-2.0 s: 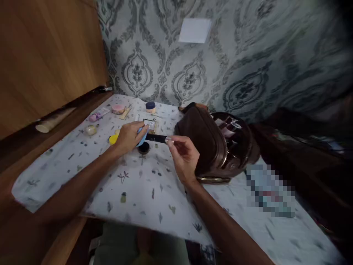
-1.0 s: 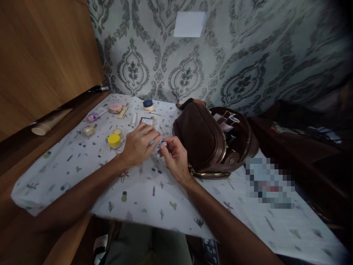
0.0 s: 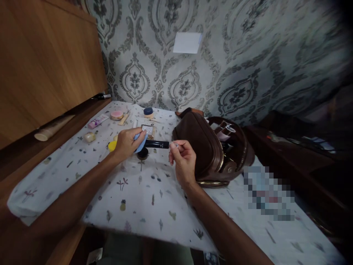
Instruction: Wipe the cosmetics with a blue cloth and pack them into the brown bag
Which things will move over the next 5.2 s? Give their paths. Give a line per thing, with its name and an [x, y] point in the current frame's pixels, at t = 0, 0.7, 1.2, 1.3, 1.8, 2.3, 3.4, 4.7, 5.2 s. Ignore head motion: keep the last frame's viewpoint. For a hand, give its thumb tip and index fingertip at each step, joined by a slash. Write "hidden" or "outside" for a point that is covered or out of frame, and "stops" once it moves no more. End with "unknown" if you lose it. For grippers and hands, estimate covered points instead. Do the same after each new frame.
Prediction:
blue cloth: [141, 141] [146, 146] [136, 140] [136, 140] [146, 143] [139, 138] [133, 139] [137, 140] [163, 157]
black tube with silver cap: [159, 144] [158, 147] [156, 143] [157, 142] [159, 147] [155, 145] [155, 141] [158, 141] [168, 151]
left hand: [145, 133]/[136, 142] [151, 136]/[148, 144] [142, 129]/[142, 133] [141, 128]/[142, 132] [150, 133]/[152, 135] [142, 128]/[137, 138] [141, 123]/[137, 133] [144, 127]/[137, 138] [163, 155]/[169, 146]
right hand: [171, 143]/[174, 146] [165, 151]/[166, 149] [170, 148]/[171, 148] [170, 146]/[173, 144] [164, 149]/[166, 149] [165, 150]/[167, 149] [166, 148]/[168, 146] [171, 144]/[171, 146] [169, 146]/[170, 152]

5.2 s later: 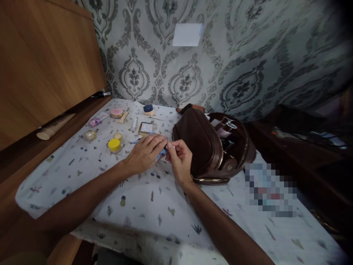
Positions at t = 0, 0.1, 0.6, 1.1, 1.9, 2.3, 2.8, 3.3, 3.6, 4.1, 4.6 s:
blue cloth: [161, 154] [158, 153] [152, 148] [147, 150] [141, 146] stops
black tube with silver cap: [166, 147] [162, 148] [166, 139] [174, 140] [159, 154] stops
left hand: [162, 152]/[168, 142] [157, 149]/[162, 143] [157, 148]/[154, 146] [155, 153]/[158, 151] [154, 142]/[153, 141] [153, 141]/[147, 144] [151, 140]/[154, 139] unknown
right hand: [167, 143]/[169, 148] [167, 143]/[168, 150] [165, 143]/[165, 147] [175, 138]/[172, 140] [161, 154]/[159, 158] [157, 160]/[159, 153] [161, 153]/[160, 157] [157, 157]/[162, 154] [162, 152]/[161, 153] [158, 157]/[159, 154] [153, 162]/[158, 152]

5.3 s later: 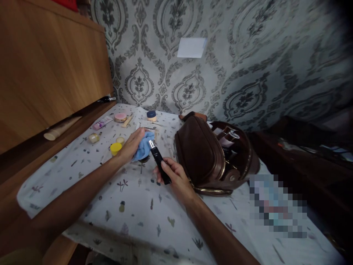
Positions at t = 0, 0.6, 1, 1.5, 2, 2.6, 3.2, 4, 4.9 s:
blue cloth: [143, 147] [145, 153] [142, 154] [141, 153] [140, 152] [147, 156] [149, 152] [154, 159] [218, 182]
black tube with silver cap: [158, 160] [157, 161] [157, 166] [154, 164] [152, 158] [156, 158] [159, 155] [161, 147] [333, 226]
left hand: [146, 129]/[151, 133] [155, 144]/[151, 149] [154, 143]/[147, 150] [151, 140]/[146, 148] [149, 137]/[146, 146] [155, 137]/[158, 143] [161, 145]/[158, 138] [166, 152]/[166, 147] [216, 171]/[237, 169]
right hand: [161, 161]/[157, 164] [154, 168]/[159, 161] [156, 165]/[157, 169] [156, 164]/[156, 167] [152, 167]/[154, 166] [159, 161]/[155, 164] [159, 162]/[164, 166] [159, 165]/[160, 160] outside

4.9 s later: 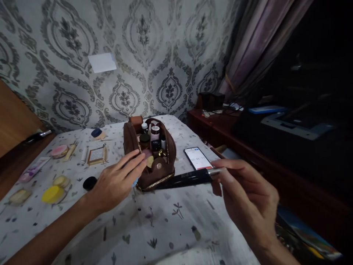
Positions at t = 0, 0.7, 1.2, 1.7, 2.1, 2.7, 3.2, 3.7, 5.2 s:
blue cloth: [136, 181] [136, 172] [139, 172] [136, 173] stops
black tube with silver cap: [188, 179] [183, 147] [175, 148] [159, 136] [148, 128] [141, 126] hidden hidden hidden
left hand: [134, 171]/[148, 162] [124, 178]/[151, 172] [134, 186]/[155, 172] [134, 183]/[155, 171] [135, 182]/[154, 168] [127, 186]/[153, 170] [125, 185]/[154, 169] [123, 185]/[155, 169] [124, 182]/[152, 171]
right hand: [218, 167]/[211, 163] [200, 145]/[198, 139] [186, 132]/[187, 136] unknown

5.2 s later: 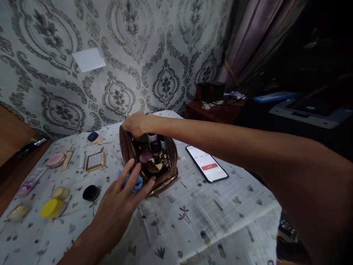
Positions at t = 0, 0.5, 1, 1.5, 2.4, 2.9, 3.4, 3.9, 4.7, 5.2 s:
blue cloth: [132, 183] [132, 182] [132, 182] [134, 182] [133, 181] [115, 186] [71, 193] [90, 191] [82, 178] [91, 141]
left hand: [123, 194]/[152, 179] [123, 194]/[153, 178] [121, 195]/[153, 179] [121, 194]/[153, 178] [122, 193]/[153, 176] [108, 199]/[127, 178] [69, 177]/[75, 170] [90, 185]/[96, 179] [82, 179]/[88, 166] [95, 137]/[89, 132]

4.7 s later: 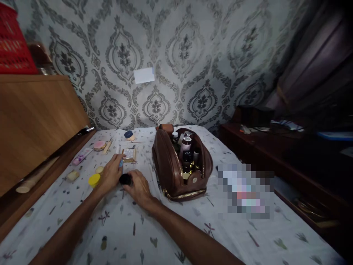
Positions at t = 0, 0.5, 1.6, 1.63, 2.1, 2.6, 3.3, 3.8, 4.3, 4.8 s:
blue cloth: [121, 164] [128, 137] [130, 133] [130, 134] [128, 167] [133, 169] [116, 175] stops
cream jar with navy lid: [130, 136] [130, 135] [132, 131] [132, 130] [141, 159] [139, 173] [128, 175] [131, 172] [131, 176] [130, 180]
left hand: [120, 165]/[126, 156] [132, 134]/[128, 129] [136, 131]/[133, 126] [137, 131]/[133, 126] [141, 163]/[143, 150] [136, 166]/[141, 161] [119, 154]/[128, 157] [126, 164]/[125, 157] [112, 156]/[124, 162] [113, 154]/[125, 164]
right hand: [124, 186]/[125, 177] [123, 184]/[125, 174] [127, 181]/[128, 172] [127, 180]/[128, 171] [147, 156]/[139, 161] unknown

